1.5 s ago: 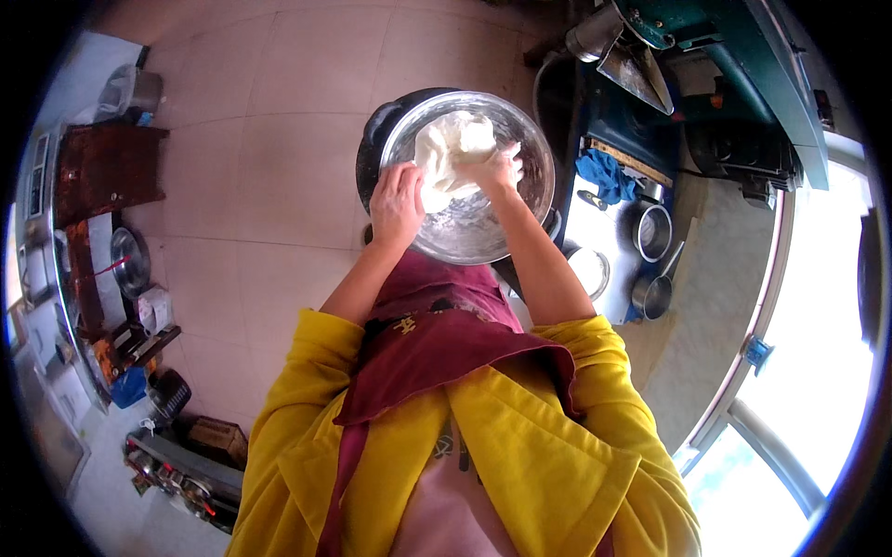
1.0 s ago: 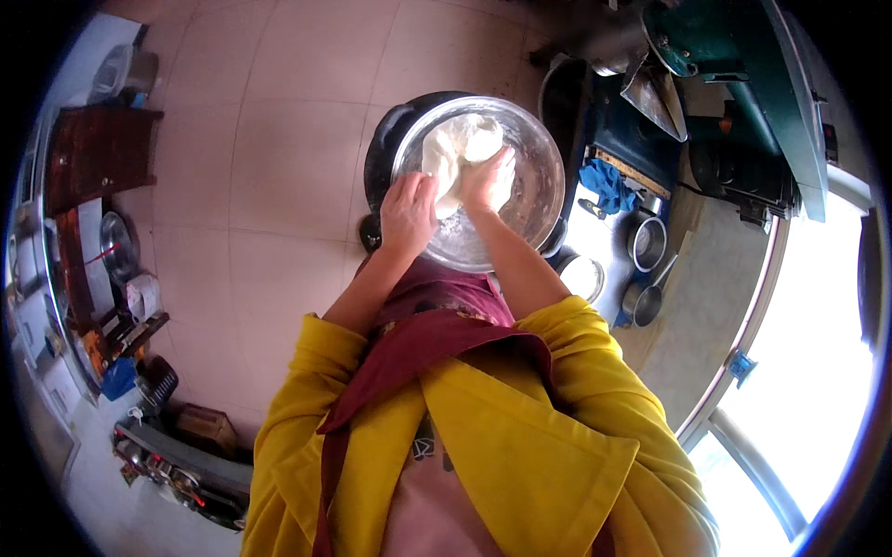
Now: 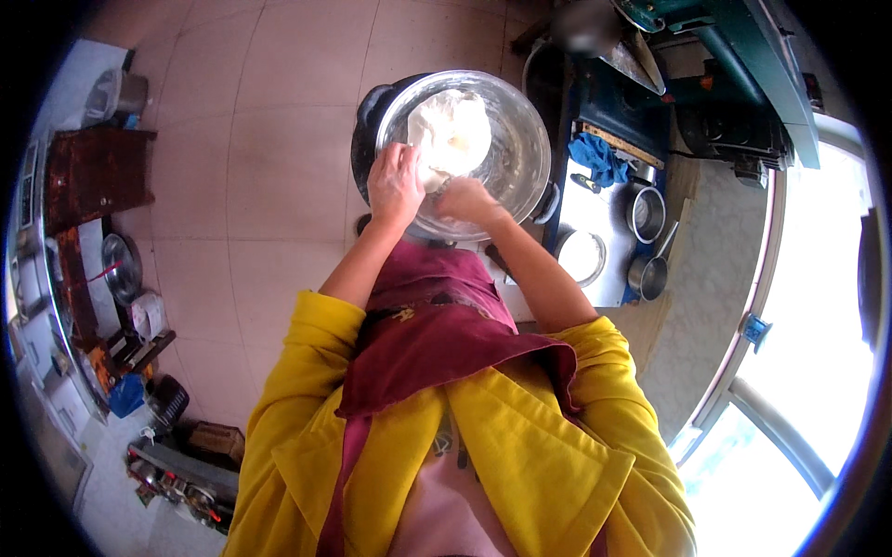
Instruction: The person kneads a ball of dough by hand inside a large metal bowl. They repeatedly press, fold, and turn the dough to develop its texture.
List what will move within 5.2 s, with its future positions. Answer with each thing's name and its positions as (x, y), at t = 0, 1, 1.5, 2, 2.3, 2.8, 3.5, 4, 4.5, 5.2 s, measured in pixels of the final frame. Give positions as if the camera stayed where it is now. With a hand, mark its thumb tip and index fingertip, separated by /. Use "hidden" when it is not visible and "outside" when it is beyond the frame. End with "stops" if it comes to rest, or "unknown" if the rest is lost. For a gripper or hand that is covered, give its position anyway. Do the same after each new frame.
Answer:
white dough ball: (450, 134) (450, 132) (443, 135) (444, 132) (444, 131) (441, 130) (460, 175) (449, 189) (444, 165) (455, 186)
left hand: (417, 162)/(418, 154) (420, 161)/(418, 154) (425, 164)/(417, 156) (443, 161)/(401, 135) (428, 161)/(408, 142) (427, 163)/(404, 141) (412, 157)/(402, 128) (397, 152)/(371, 111) (398, 150)/(373, 114) (397, 138)/(372, 104)
right hand: (438, 204)/(446, 202) (423, 204)/(434, 195) (451, 143)/(453, 121) (444, 157)/(465, 92) (439, 153)/(471, 105) (452, 133)/(464, 108) (437, 121)/(447, 121) (430, 185)/(435, 169) (416, 149)/(421, 143) (440, 178)/(446, 181)

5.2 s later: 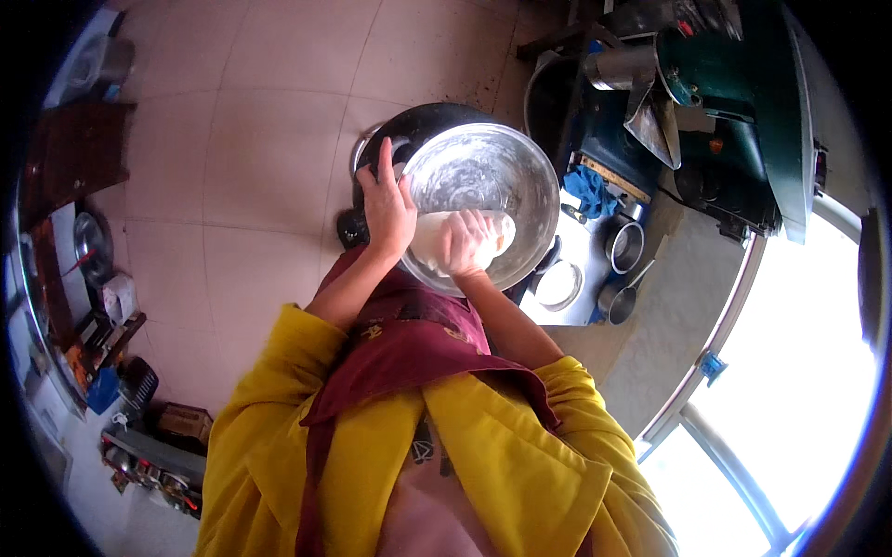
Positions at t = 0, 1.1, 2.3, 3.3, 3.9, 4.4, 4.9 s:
white dough ball: (460, 238) (470, 240) (447, 206) (445, 204) (447, 246) (452, 209) (452, 206)
left hand: (405, 175)/(384, 137) (407, 167)/(384, 128) (382, 200)/(345, 170) (401, 187)/(391, 182) (401, 175)/(394, 166) (401, 180)/(394, 172) (402, 165)/(392, 153)
right hand: (444, 221)/(449, 225) (439, 221)/(447, 227) (461, 148)/(476, 147) (465, 146)/(460, 156) (433, 219)/(452, 216) (435, 165)/(438, 173) (429, 154)/(436, 165)

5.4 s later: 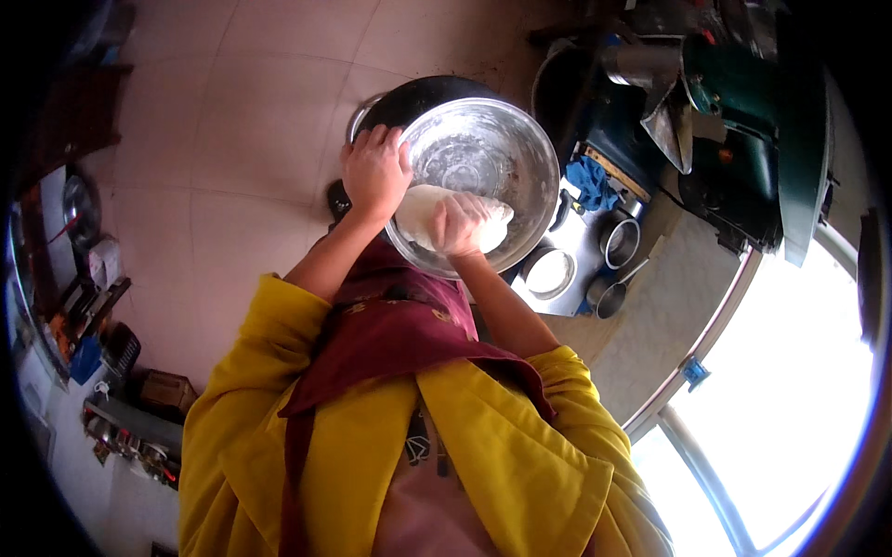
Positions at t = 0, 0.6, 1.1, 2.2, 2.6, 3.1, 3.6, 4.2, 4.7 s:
white dough ball: (450, 219) (452, 182) (438, 200) (441, 203) (438, 198) (445, 224) (454, 225) (450, 194) (432, 218)
large metal bowl: (471, 188) (471, 182) (470, 196) (465, 205) (466, 201) (467, 192) (469, 199) stops
left hand: (405, 144)/(395, 135) (406, 133)/(396, 122) (432, 124)/(422, 117) (454, 126)/(434, 126) (454, 116)/(441, 111) (450, 110)/(436, 98) (450, 124)/(435, 119) (452, 116)/(439, 108) (450, 121)/(436, 116)
right hand: (439, 204)/(444, 209) (452, 117)/(450, 128) (466, 187)/(477, 186) (426, 187)/(440, 166) (447, 153)/(460, 136) (445, 225)/(464, 173) (460, 215)/(469, 200) (462, 132)/(466, 135) (422, 211)/(450, 189)

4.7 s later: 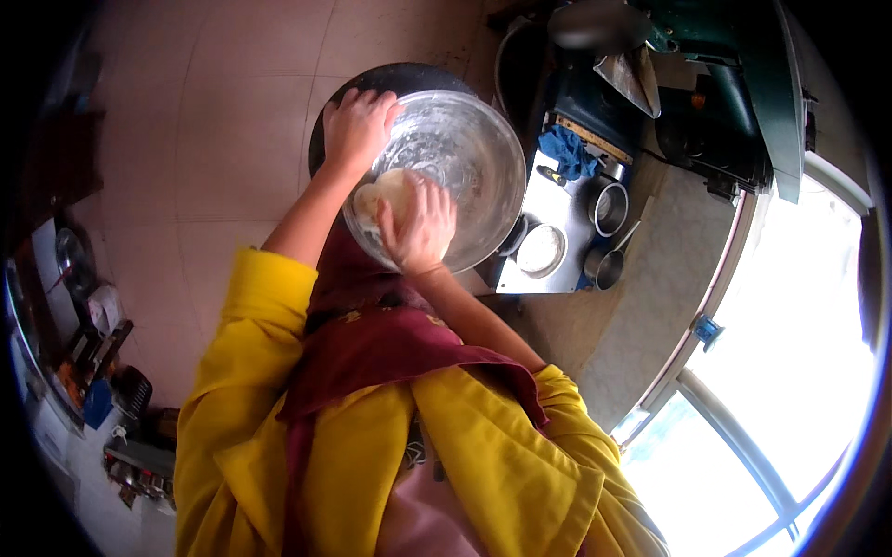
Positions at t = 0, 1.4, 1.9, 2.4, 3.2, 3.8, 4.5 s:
white dough ball: (394, 205) (430, 218) (423, 179) (422, 216) (419, 178) (417, 180) (395, 190)
left hand: (400, 108)/(385, 105) (396, 102)/(381, 106) (393, 107)/(380, 111) (393, 93)/(379, 94) (395, 105)/(382, 109) (362, 157)/(348, 146) (348, 162)/(335, 146)
right hand: (383, 200)/(408, 173) (419, 211)/(421, 192) (413, 143)/(415, 143) (407, 171)/(420, 177) (394, 121)/(403, 133) (443, 117)/(454, 123) (394, 165)/(403, 163)

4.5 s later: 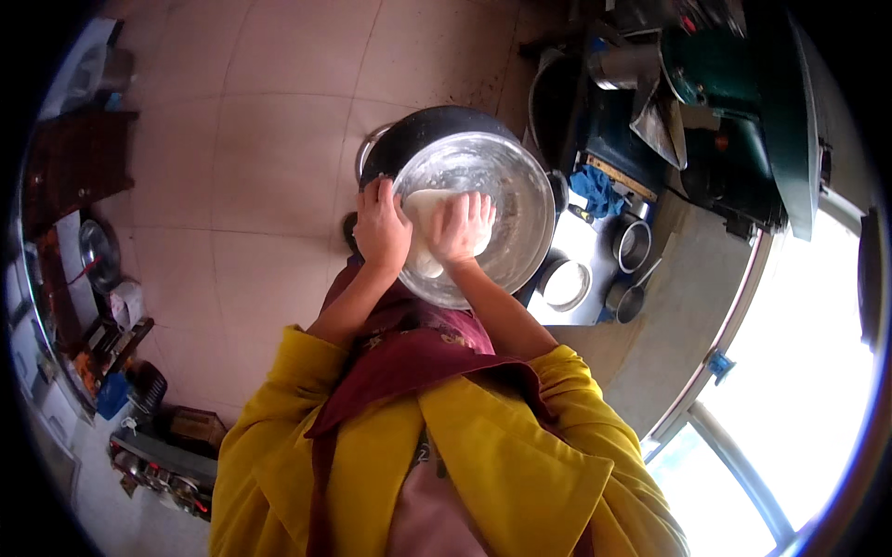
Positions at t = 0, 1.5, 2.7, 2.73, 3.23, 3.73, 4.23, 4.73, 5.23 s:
white dough ball: (442, 227) (449, 207) (454, 235) (454, 232) (455, 191) (458, 241) (449, 235) (435, 206) (439, 218)
large metal bowl: (470, 220) (475, 208) (473, 204) (472, 204) (473, 201) (457, 209) (460, 218) (460, 209) (464, 211)
left hand: (398, 196)/(387, 180) (402, 206)/(392, 178) (406, 164)/(404, 142) (405, 166)/(403, 144) (409, 164)/(409, 141) (376, 191)/(365, 167) (387, 185)/(383, 166) (399, 160)/(392, 155) (398, 171)/(379, 153)
right hand: (442, 203)/(451, 201) (443, 184)/(444, 169) (436, 232)/(443, 206) (433, 229)/(441, 203) (433, 158)/(436, 160) (413, 242)/(421, 224) (427, 244)/(418, 229) (399, 178)/(401, 173) (417, 160)/(437, 162)

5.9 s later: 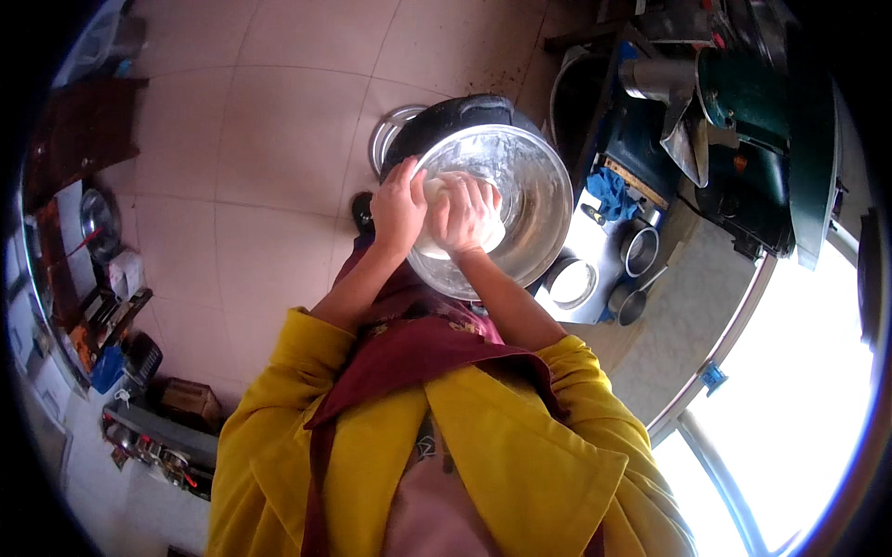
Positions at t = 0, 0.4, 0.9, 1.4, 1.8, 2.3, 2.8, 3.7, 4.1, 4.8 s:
white dough ball: (457, 214) (459, 200) (467, 238) (467, 230) (469, 191) (470, 226) (469, 226) (474, 227) (481, 225) (476, 175)
large metal bowl: (488, 212) (487, 210) (490, 199) (491, 208) (494, 206) (491, 194) (494, 205) (495, 194) (496, 201) (496, 182)
left hand: (421, 172)/(415, 161) (426, 171)/(420, 157) (423, 157)/(415, 139) (420, 172)/(414, 158) (424, 173)/(418, 162) (420, 153)/(411, 134) (422, 167)/(415, 156) (427, 150)/(418, 132) (424, 162)/(417, 151) (421, 150)/(413, 141)
right hand: (440, 195)/(445, 178) (448, 156)/(449, 159) (453, 213)/(469, 201) (445, 223)/(452, 201) (454, 151)/(451, 148) (450, 189)/(458, 191) (464, 212)/(457, 201) (455, 191)/(461, 184) (445, 225)/(444, 205) (449, 133)/(449, 136)

